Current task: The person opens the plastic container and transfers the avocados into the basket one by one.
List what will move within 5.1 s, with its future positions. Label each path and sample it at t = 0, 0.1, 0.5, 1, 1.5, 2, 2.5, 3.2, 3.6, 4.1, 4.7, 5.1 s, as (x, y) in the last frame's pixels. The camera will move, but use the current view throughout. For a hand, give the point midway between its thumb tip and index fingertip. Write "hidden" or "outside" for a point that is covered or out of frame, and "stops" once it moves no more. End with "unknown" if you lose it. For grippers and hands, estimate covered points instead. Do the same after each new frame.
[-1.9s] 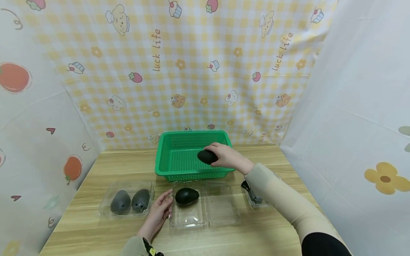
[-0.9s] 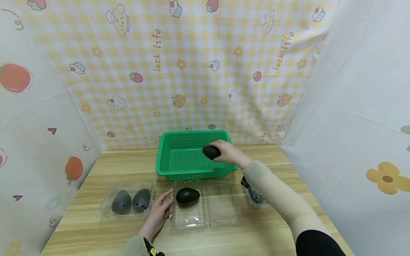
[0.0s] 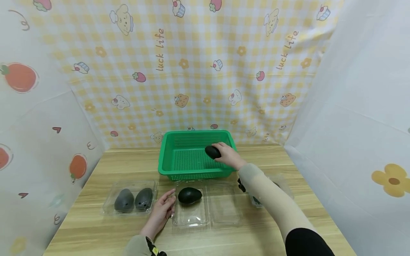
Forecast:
dark avocado: (214, 152) (214, 152) (215, 153) (215, 157) (216, 160) stops
right hand: (211, 153) (211, 153) (211, 154) (211, 157) (211, 161) (211, 161) (211, 161) (206, 151) (189, 172) (181, 197) (179, 202) (179, 203)

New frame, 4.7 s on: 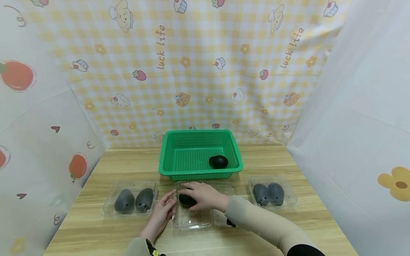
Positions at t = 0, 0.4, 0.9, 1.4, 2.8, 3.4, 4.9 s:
dark avocado: (190, 198) (190, 198) (190, 198) (190, 198) (191, 195) (191, 192) (195, 185)
right hand: (181, 203) (181, 204) (182, 204) (182, 203) (184, 199) (185, 197) (189, 190)

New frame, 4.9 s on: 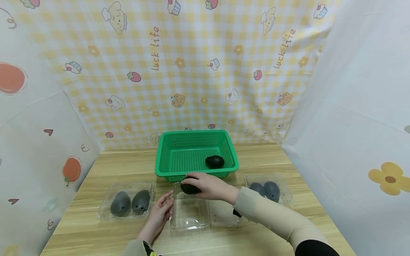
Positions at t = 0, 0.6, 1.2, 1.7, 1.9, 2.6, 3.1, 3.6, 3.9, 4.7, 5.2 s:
dark avocado: (192, 186) (194, 180) (195, 174) (196, 170) (196, 168) (195, 161) stops

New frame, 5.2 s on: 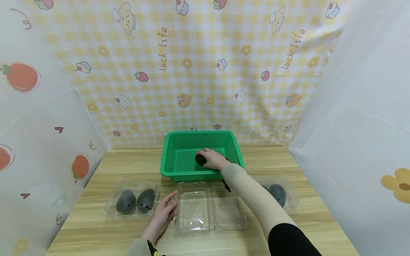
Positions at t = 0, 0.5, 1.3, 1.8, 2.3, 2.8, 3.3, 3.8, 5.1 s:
right hand: (196, 161) (196, 162) (198, 164) (198, 165) (198, 165) (199, 165) (201, 164) (204, 161) (235, 178)

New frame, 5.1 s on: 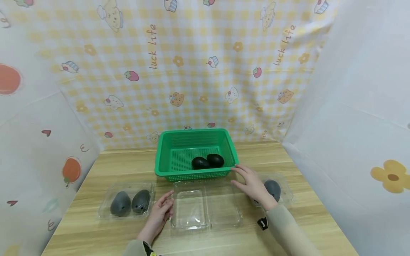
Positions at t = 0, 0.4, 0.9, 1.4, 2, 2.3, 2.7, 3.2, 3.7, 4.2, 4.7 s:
clear plastic clamshell container: (207, 206) (207, 206) (208, 206) (207, 209) (200, 204) (186, 190) (160, 170) (135, 162) (117, 151) (117, 163) (122, 169)
left hand: (170, 196) (170, 197) (171, 198) (169, 203) (157, 196) (141, 186) (113, 173) (90, 161) (76, 161) (83, 173) (91, 176)
right hand: (230, 176) (256, 185) (273, 191) stops

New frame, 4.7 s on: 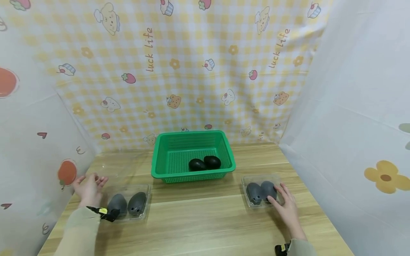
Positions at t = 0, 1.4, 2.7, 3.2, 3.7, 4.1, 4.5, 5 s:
clear plastic clamshell container: (119, 171) (122, 179) stops
clear plastic container with two avocados: (263, 192) (263, 192) (263, 192) (263, 192) (257, 194) (250, 197) (244, 200) (239, 200)
left hand: (87, 178) (98, 188) (201, 187) (224, 195) (226, 199) (226, 200) (226, 201) (219, 200)

